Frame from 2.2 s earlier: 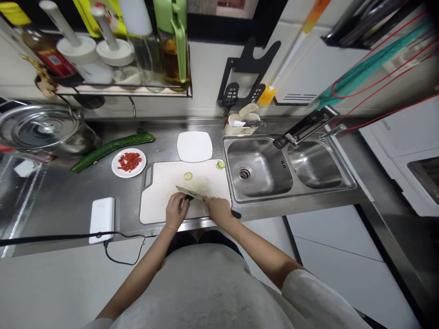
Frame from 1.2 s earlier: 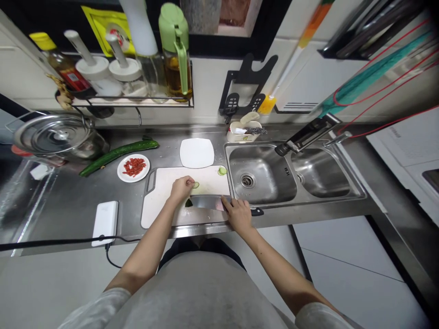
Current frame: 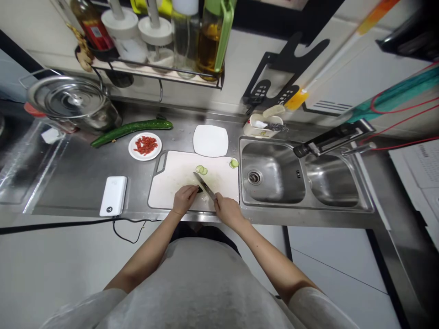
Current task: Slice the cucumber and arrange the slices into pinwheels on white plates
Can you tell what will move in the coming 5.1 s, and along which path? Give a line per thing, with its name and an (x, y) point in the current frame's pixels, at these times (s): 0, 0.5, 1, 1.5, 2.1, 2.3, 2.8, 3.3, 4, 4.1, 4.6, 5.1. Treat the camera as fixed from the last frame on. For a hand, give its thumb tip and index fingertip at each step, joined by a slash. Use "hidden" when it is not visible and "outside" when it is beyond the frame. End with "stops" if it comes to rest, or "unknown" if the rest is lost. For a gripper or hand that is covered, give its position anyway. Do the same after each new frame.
cleaver with black handle: (206, 187) (204, 189) (204, 189) (205, 190) (204, 189) (203, 190) (202, 190) (201, 186) (221, 190) (222, 191) (226, 195) (225, 184)
thin cucumber slice: hidden hidden hidden hidden hidden hidden hidden hidden (212, 184) (211, 185) (207, 173) (206, 172)
left hand: (197, 190)/(199, 187) (197, 191)/(200, 189) (197, 191)/(200, 189) (197, 191)/(200, 189) (197, 191)/(200, 188) (197, 191)/(200, 188) (197, 191)/(200, 188) (197, 191)/(200, 188) (210, 182)/(210, 179) (210, 183)/(210, 182) (204, 171)/(205, 171) (195, 174)/(196, 173)
right hand: (216, 201)/(216, 198) (215, 203)/(214, 200) (216, 204)/(215, 203) (217, 206)/(215, 204) (215, 205)/(213, 202) (215, 205)/(212, 202) (215, 204)/(212, 201) (211, 200)/(210, 198) (231, 194)/(226, 182) (232, 195)/(227, 183) (241, 203)/(239, 191) (234, 199)/(233, 195)

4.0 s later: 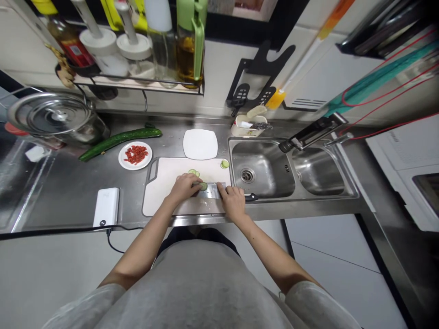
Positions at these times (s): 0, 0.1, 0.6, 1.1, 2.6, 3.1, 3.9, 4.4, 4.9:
cleaver with black handle: (214, 191) (214, 191) (219, 196) (217, 185) (197, 193) (197, 194) (196, 193) (195, 191) (210, 192)
thin cucumber slice: (204, 186) (203, 187) (199, 176) stops
left hand: (202, 185)/(202, 182) (202, 185)/(202, 184) (196, 175)/(197, 174) (186, 178)/(187, 177) (191, 195)/(194, 192) (190, 196)/(194, 193) (190, 196)/(194, 192) (191, 196)/(193, 193) (186, 183)/(186, 177)
right hand: (223, 193)/(218, 182) (224, 194)/(218, 184) (234, 202)/(231, 190) (227, 199)/(226, 195) (208, 206)/(208, 205) (208, 206)/(207, 205) (208, 206)/(206, 204) (205, 204)/(205, 203) (222, 196)/(218, 186)

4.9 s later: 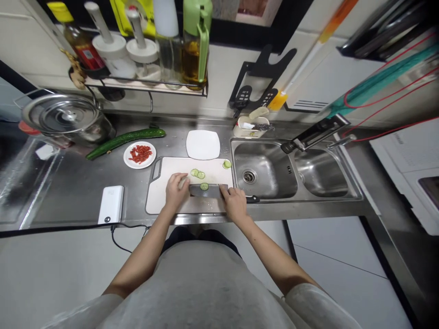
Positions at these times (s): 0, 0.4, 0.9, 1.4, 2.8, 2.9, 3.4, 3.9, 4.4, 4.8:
cleaver with black handle: (213, 191) (217, 194) (220, 196) (221, 187) (202, 195) (202, 195) (201, 195) (199, 194) stops
thin cucumber slice: (204, 186) (206, 188) (205, 178) stops
left hand: (189, 181)/(189, 176) (205, 185)/(206, 184) (204, 175)/(205, 175) (189, 174)/(190, 173) (193, 195)/(196, 192) stops
right hand: (224, 195)/(221, 185) (228, 198)/(223, 187) (235, 203)/(232, 192) (231, 199)/(230, 196) (212, 207)/(213, 207) (212, 208)/(212, 207) (211, 208)/(212, 207) (211, 208)/(210, 206) (210, 206)/(208, 205) (208, 204)/(207, 203)

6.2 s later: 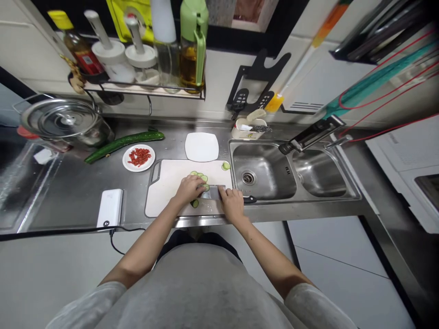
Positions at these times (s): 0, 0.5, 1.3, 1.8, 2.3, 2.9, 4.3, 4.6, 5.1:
cleaver with black handle: (213, 193) (219, 199) (209, 194) (199, 197) (199, 195) (197, 196) (196, 196) stops
short cucumber piece: (195, 203) (195, 203) (194, 202) (192, 195) stops
left hand: (205, 187)/(206, 183) (205, 179)/(207, 179) (195, 204)/(196, 200) (191, 197)/(192, 193) stops
right hand: (223, 196)/(219, 186) (233, 206)/(232, 195) (217, 205)/(217, 203) (209, 207)/(209, 206) (208, 204)/(209, 203) (207, 205)/(208, 205) (207, 206)/(205, 205) (207, 206)/(205, 205) (203, 204)/(204, 203)

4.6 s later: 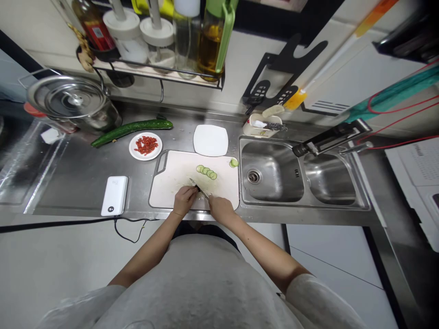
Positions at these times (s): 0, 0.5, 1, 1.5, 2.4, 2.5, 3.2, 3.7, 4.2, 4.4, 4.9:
cleaver with black handle: (201, 190) (198, 188) (214, 186) (222, 193) (229, 192) (226, 188) (207, 193) stops
left hand: (196, 192)/(198, 190) (196, 192)/(198, 189) (190, 189)/(191, 184) (214, 184)/(215, 183) (203, 165)/(203, 165) (192, 173)/(192, 172) (196, 190)/(198, 187) stops
right hand: (212, 202)/(210, 201) (208, 200)/(208, 199) (227, 194)/(226, 185) (233, 200)/(230, 189) (243, 207)/(242, 201) (235, 204)/(234, 203) (218, 205)/(218, 205) (217, 206)/(216, 202) (214, 204)/(214, 204) stops

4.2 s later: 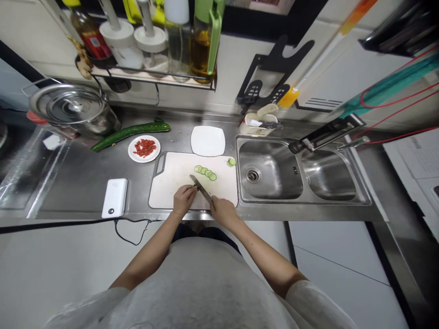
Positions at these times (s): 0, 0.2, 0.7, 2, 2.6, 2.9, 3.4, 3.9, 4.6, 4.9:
cleaver with black handle: (202, 189) (202, 189) (202, 190) (198, 188) (199, 183) (214, 186) (223, 193) (230, 200) (204, 188) (202, 188)
thin cucumber slice: hidden hidden hidden hidden (202, 184) (214, 181) (218, 186) (216, 178) stops
left hand: (196, 190)/(198, 188) (195, 191)/(197, 188) (195, 191)/(198, 188) (195, 191)/(197, 188) (194, 192)/(195, 188) (187, 186)/(186, 181) (217, 184)/(217, 183) (215, 175)/(215, 176) (193, 189)/(196, 187) (193, 189)/(196, 187)
right hand: (212, 203)/(213, 202) (212, 203)/(212, 202) (212, 204)/(211, 203) (206, 200)/(206, 199) (212, 195)/(211, 192) (231, 192)/(227, 182) (236, 198)/(232, 189) (245, 211)/(244, 199) (212, 201)/(212, 198) (210, 202)/(211, 200)

